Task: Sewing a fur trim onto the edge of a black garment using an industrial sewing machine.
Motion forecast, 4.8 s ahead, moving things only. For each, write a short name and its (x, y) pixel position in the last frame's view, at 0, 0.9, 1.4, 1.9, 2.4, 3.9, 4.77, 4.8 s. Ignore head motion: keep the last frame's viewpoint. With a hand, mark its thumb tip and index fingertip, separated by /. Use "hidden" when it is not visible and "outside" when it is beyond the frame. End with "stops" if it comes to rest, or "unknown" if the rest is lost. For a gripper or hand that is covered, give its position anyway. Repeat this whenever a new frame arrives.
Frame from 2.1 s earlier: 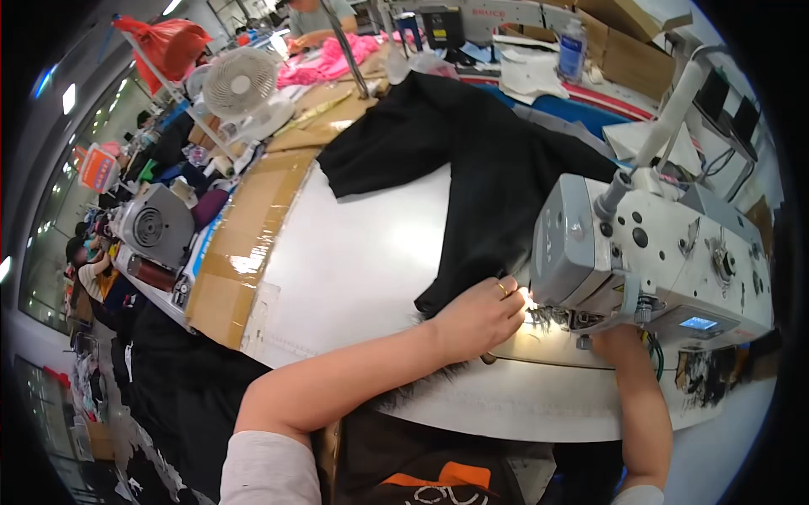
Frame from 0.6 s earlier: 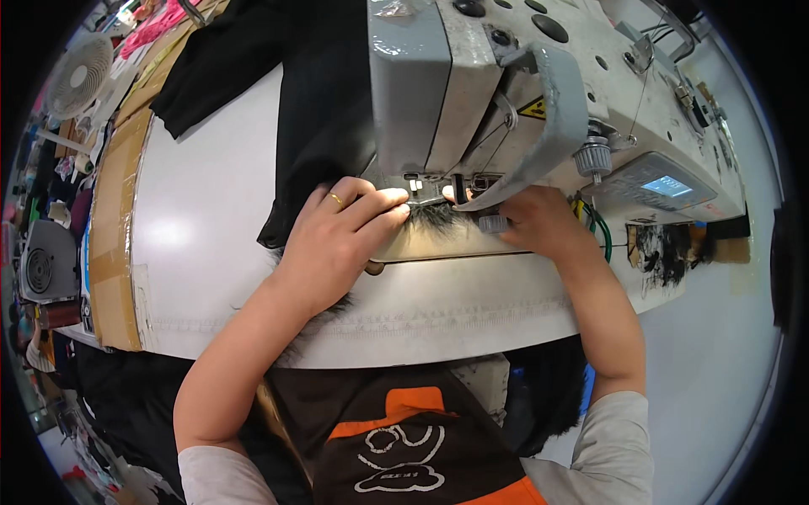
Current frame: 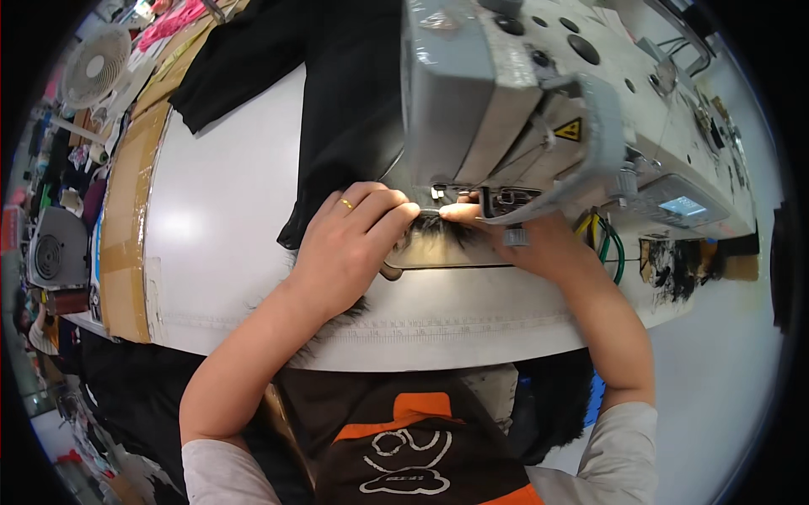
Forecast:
black garment: (344, 76) (322, 75) (322, 69) (289, 38) outside (315, 66) (331, 67) (332, 68)
black fur trim strip: (354, 306) (339, 277) (351, 283) (339, 263) (354, 288) (384, 282) (345, 293) (346, 293)
left hand: (392, 230)/(412, 211) (272, 163)/(257, 156) (336, 263)/(325, 253) (349, 205)/(332, 194) (274, 148)/(273, 121) (389, 240)/(408, 219) (395, 224)/(399, 218) (395, 223)/(399, 218)
right hand: (497, 222)/(462, 217) (488, 225)/(487, 214) (483, 221)/(485, 211) (468, 233)/(457, 222) (468, 222)/(455, 213) (485, 233)/(480, 223) (503, 227)/(494, 211) (504, 227)/(495, 211)

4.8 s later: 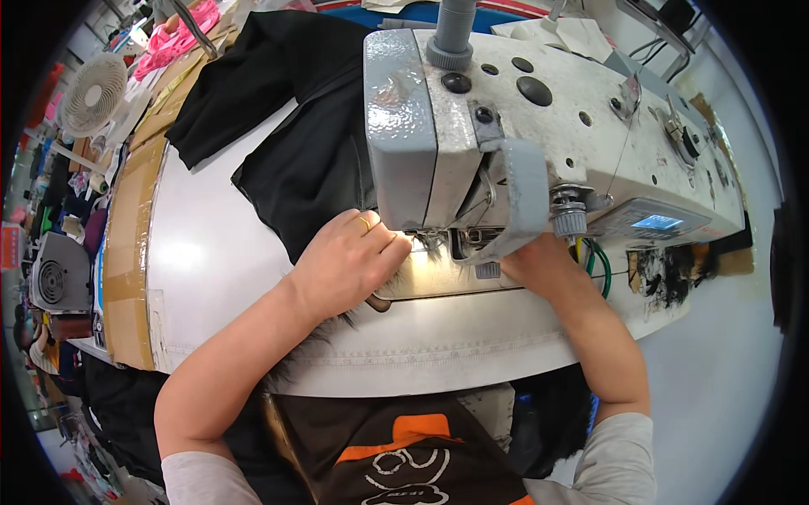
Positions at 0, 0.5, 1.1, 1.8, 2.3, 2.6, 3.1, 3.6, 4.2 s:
black garment: (319, 107) (320, 111) (321, 103) (303, 111) (322, 101) (327, 99) (330, 98) stops
black fur trim strip: (341, 323) (340, 323) (348, 316) (380, 290) (401, 274) (405, 270) (350, 320) (348, 312) (349, 309)
left hand: (384, 255)/(388, 250) (385, 254)/(388, 249) (389, 251)/(389, 246) (387, 258)/(399, 237) (387, 260)/(392, 244) (395, 252)/(395, 242) (392, 253)/(402, 236) (395, 238)/(396, 229) (388, 233)/(390, 229)
right hand: (491, 252)/(482, 237) (496, 254)/(500, 251) (490, 247)/(498, 239) (485, 254)/(478, 231) (497, 231)/(495, 216) (502, 227)/(502, 207) stops

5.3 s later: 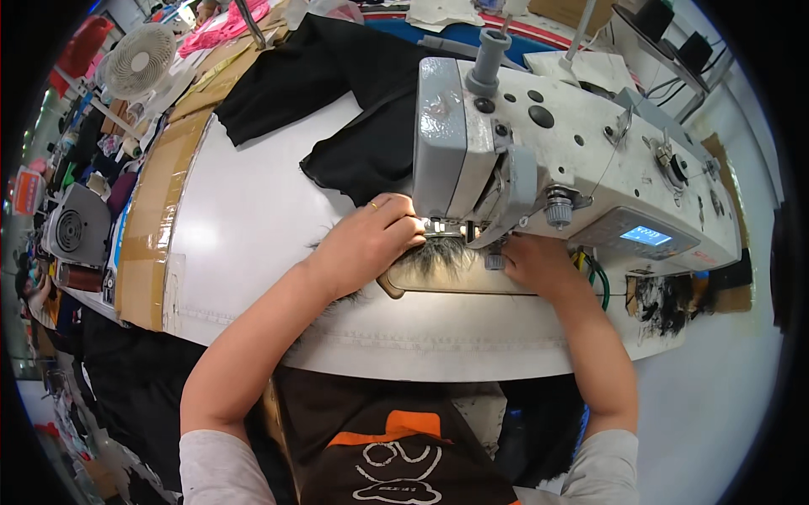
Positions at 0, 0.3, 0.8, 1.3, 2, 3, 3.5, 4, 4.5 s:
black garment: (375, 98) (375, 100) (377, 97) (384, 100) (384, 96) (379, 101) (351, 84) (375, 94) (381, 93)
black fur trim strip: (417, 259) (419, 262) (434, 247) (441, 248) (455, 243) (431, 258) (431, 245) (437, 242) (441, 241)
left hand: (416, 245)/(411, 236) (409, 251)/(412, 238) (399, 247)/(405, 236) (403, 244)/(407, 238) (407, 239)/(417, 228) (397, 250)/(412, 236) (400, 245)/(410, 233) (400, 247)/(409, 235) (401, 239)/(407, 234)
right hand: (501, 254)/(490, 241) (497, 253)/(489, 245) (510, 259)/(493, 240) (510, 260)/(506, 250) (513, 252)/(504, 237) (492, 257)/(482, 236) (499, 243)/(498, 231) (500, 251)/(501, 236) (509, 256)/(516, 245)

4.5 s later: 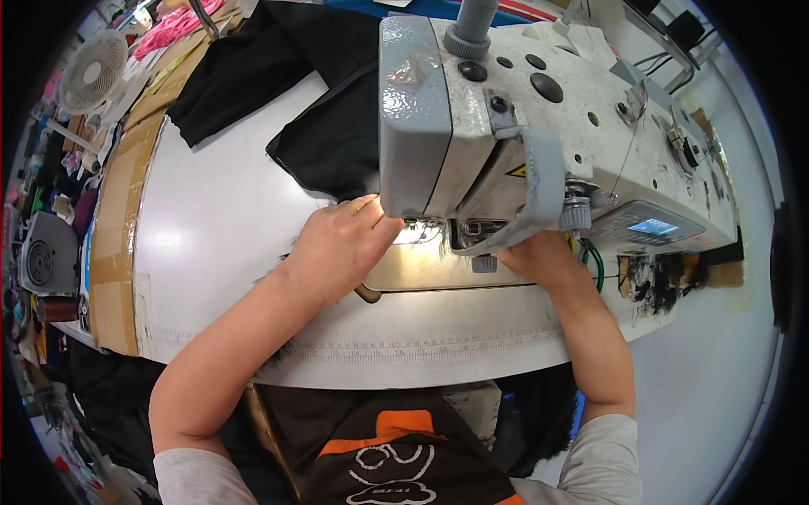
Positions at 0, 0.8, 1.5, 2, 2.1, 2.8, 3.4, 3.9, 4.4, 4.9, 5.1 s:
black garment: (341, 76) (364, 50) (323, 50) (337, 79) (317, 98) (327, 91) (321, 95) (322, 91) (338, 83) (337, 77) (340, 75)
black fur trim strip: (417, 234) (329, 243) (304, 258) (321, 284) (340, 284) (345, 292) (356, 309) (387, 265) (413, 242) (423, 240) (426, 240)
left hand: (373, 236)/(379, 230) (415, 219)/(424, 198) (402, 264)/(402, 248) (366, 223)/(361, 197) (344, 251)/(336, 208) (353, 240)/(358, 218) (368, 275)/(389, 257) (359, 268)/(377, 243) (374, 249)/(382, 228) (376, 250)/(374, 245) (375, 246)/(374, 242)
right hand: (491, 245)/(498, 232) (516, 223)/(524, 213) (469, 254)/(450, 236) (466, 253)/(440, 234) (450, 253)/(433, 238) (467, 254)/(463, 238) (448, 270)/(444, 242) (466, 256)/(458, 246) (495, 250)/(473, 228) (496, 250)/(481, 229) (495, 247)/(484, 229)

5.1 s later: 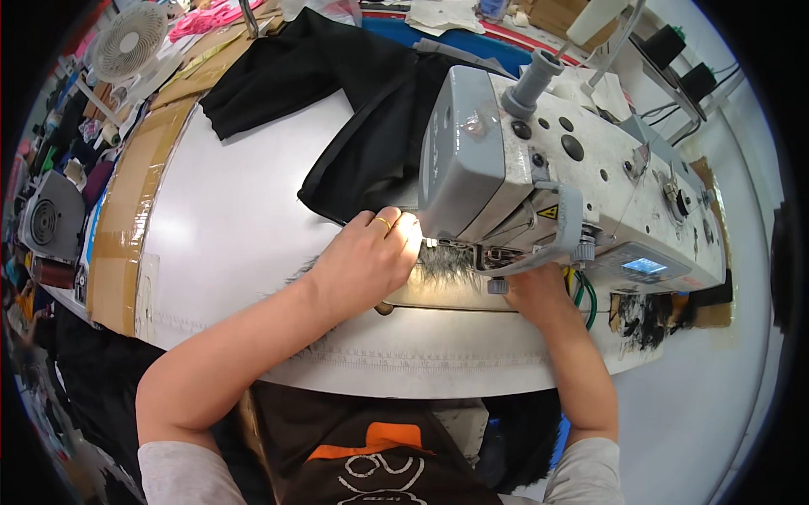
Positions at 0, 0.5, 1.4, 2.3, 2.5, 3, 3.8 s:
black garment: (377, 96) (378, 95) (361, 88) (371, 97) (365, 92) (370, 101) (378, 99)
black fur trim strip: (436, 263) (443, 258) (410, 285) (328, 308) (401, 279) (406, 275) (428, 262)
left hand: (390, 262)/(389, 258) (392, 255)/(386, 255) (392, 273)/(409, 252) (374, 247)/(387, 235) (383, 267)/(402, 251) (381, 273)/(403, 253) (394, 263)/(395, 257)
right hand: (497, 276)/(489, 258) (501, 273)/(496, 257) (454, 293)/(453, 279) (479, 281)/(471, 272) (480, 280)/(472, 268) (486, 284)/(472, 271) (500, 276)/(495, 263)

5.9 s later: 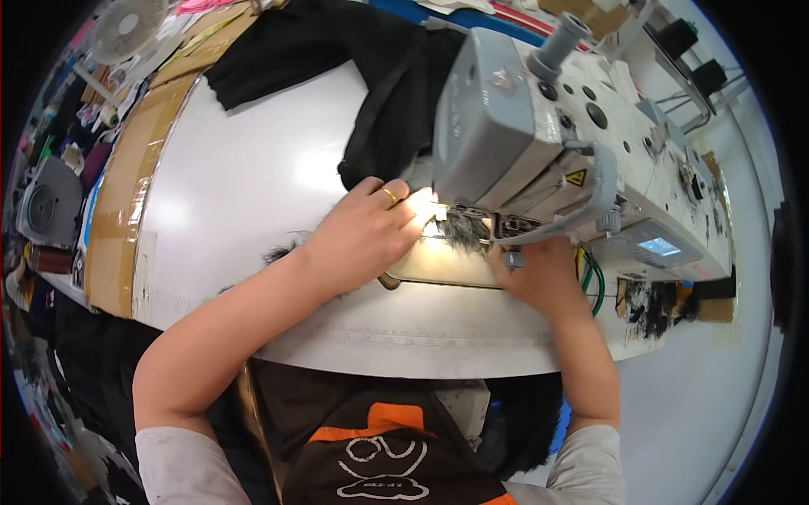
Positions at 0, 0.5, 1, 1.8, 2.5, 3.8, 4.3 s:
black fur trim strip: (458, 232) (424, 231) (437, 232) (455, 232) (448, 238) (303, 315) (306, 312)
left hand: (396, 236)/(419, 215) (391, 230)/(407, 215) (398, 237)/(417, 223) (400, 229)/(402, 227) (403, 234)/(416, 220) stops
right hand: (497, 243)/(499, 231) (494, 249)/(482, 230) (505, 239)/(503, 224) (518, 244)/(527, 239) (515, 242)/(509, 228) (503, 238)/(502, 224) (510, 240)/(508, 233)

